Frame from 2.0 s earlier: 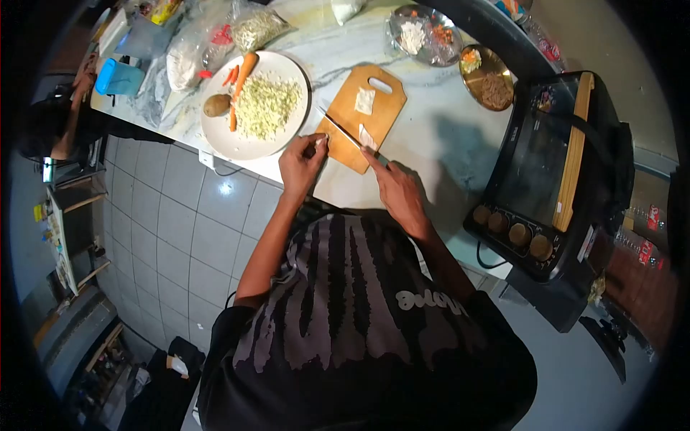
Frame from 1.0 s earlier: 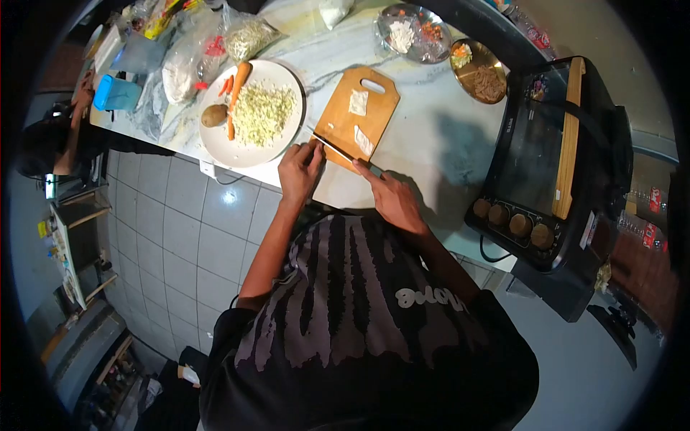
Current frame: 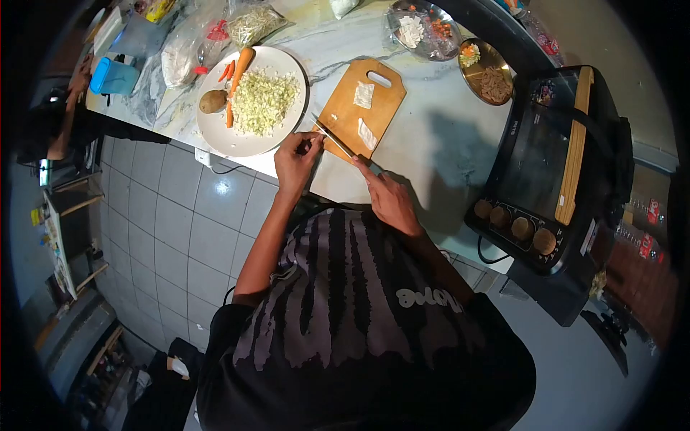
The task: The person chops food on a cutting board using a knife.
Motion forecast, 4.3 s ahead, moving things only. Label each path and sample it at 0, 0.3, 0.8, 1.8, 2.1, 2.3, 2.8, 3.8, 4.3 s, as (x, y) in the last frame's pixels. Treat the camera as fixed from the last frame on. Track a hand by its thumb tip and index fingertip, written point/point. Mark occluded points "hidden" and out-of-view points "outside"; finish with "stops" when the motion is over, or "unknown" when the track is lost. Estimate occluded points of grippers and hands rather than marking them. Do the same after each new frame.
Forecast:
kitchen knife: (342, 145) (340, 149) (335, 146) (337, 143) (338, 139) (349, 132) (335, 143) (347, 136) (345, 141)

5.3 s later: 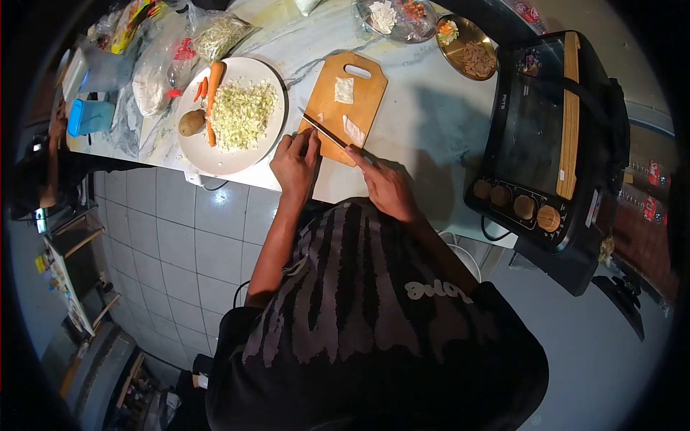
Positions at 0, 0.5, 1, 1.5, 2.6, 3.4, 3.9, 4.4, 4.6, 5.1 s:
kitchen knife: (333, 138) (335, 134) (350, 131) (346, 141) (280, 134) (375, 111) (387, 103) (393, 103) (394, 100) (381, 107)
small cabbage piece: (316, 129) (316, 127) (317, 119) (321, 114) hidden hidden hidden hidden hidden hidden
narrow cabbage leaf strip: (354, 130) (354, 130) (354, 130) (354, 130) (354, 130) (351, 132) (329, 135) (331, 125) (343, 143) (332, 141)
left hand: (314, 132)/(310, 127) (315, 129)/(309, 126) (315, 125)/(304, 109) (319, 121)/(318, 112) (260, 128)/(227, 102) (343, 125)/(334, 113) (329, 124)/(327, 121) (331, 120)/(326, 112) (340, 134)/(344, 129) (333, 104)/(334, 88)
right hand: (366, 171)/(352, 144) (365, 165)/(353, 137) (374, 163)/(368, 136) (375, 172)/(366, 143) (311, 143)/(294, 123) (373, 142)/(380, 145) (381, 135)/(386, 142) (381, 133)/(389, 139) (383, 126)/(391, 135) (378, 148)/(393, 121)

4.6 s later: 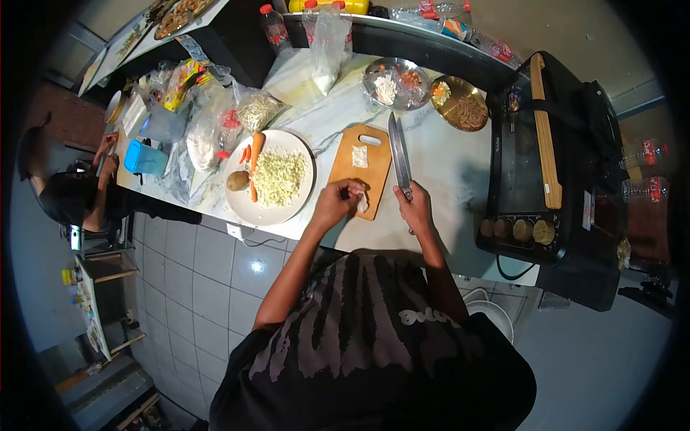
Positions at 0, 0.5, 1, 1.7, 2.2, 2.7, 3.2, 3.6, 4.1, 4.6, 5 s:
kitchen knife: (401, 161) (390, 167) (399, 179) (399, 156) (404, 174) (391, 178) (376, 177) (371, 179) (372, 177) stops
left hand: (358, 192)/(361, 189) (350, 167)/(350, 154) (359, 160)/(368, 150) (376, 147)/(375, 146) (374, 155)/(380, 147) (362, 162)/(369, 147) (364, 169)/(366, 162) stops
right hand: (395, 184)/(402, 191) (390, 202)/(400, 178) (386, 212)/(405, 190) (384, 175)/(388, 178) (388, 200)/(390, 198) (379, 213)/(389, 208) (369, 219)/(382, 198) (362, 223)/(375, 200) (368, 220)/(376, 197) (375, 224)/(383, 191) (375, 218)/(383, 186)

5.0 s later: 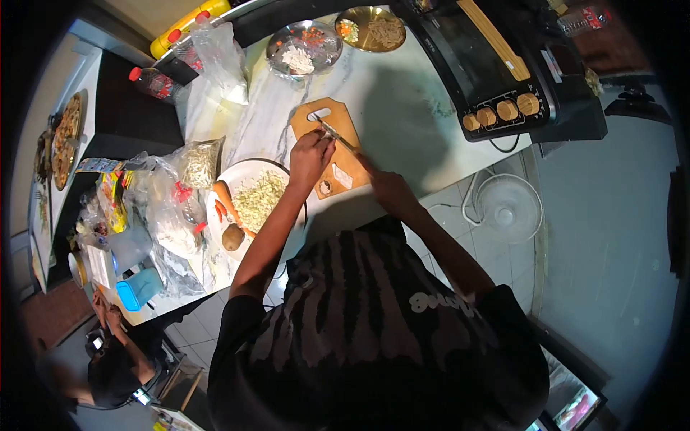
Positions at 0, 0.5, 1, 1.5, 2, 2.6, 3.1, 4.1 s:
kitchen knife: (344, 141) (337, 137) (365, 114) (354, 113) (341, 117) (342, 127) (344, 130) (337, 132)
right hand: (373, 178)/(360, 147) (365, 166)/(353, 140) (375, 147)/(375, 140) (371, 141)/(368, 140) (365, 144)/(362, 141) (382, 151)/(364, 133) (389, 152)/(367, 132) (378, 151)/(358, 133)

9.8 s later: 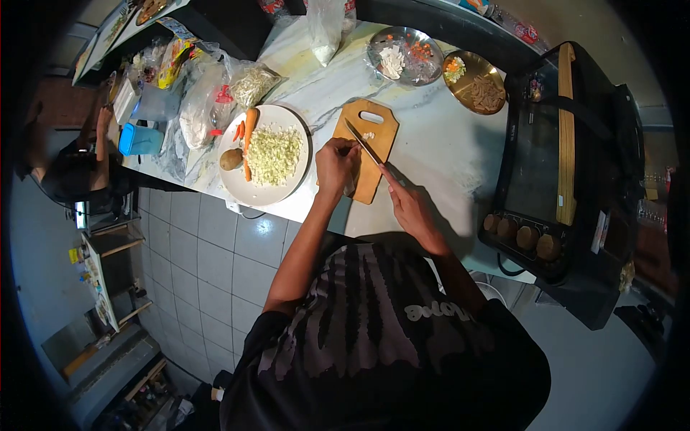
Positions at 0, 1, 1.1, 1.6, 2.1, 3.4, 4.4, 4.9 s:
kitchen knife: (367, 148) (365, 147) (365, 147) (364, 148) (367, 152) (400, 143) (383, 167) (302, 172)
square cabbage leaf piece: (357, 143) (358, 145) (358, 145) (357, 145) (365, 137) (365, 137) (359, 136) (272, 152)
left hand: (359, 145)/(354, 141) (357, 145)/(354, 142) (357, 146)/(353, 143) (357, 147)/(353, 143) (354, 147)/(350, 143) (351, 145)/(349, 143) (357, 140)/(359, 127) (270, 158)/(268, 144)
right hand: (390, 185)/(383, 160) (389, 185)/(383, 161) (389, 184)/(383, 159) (390, 187)/(382, 159) (390, 190)/(382, 167) (422, 172)/(416, 150) (406, 187)/(398, 165) (324, 180)/(313, 164)

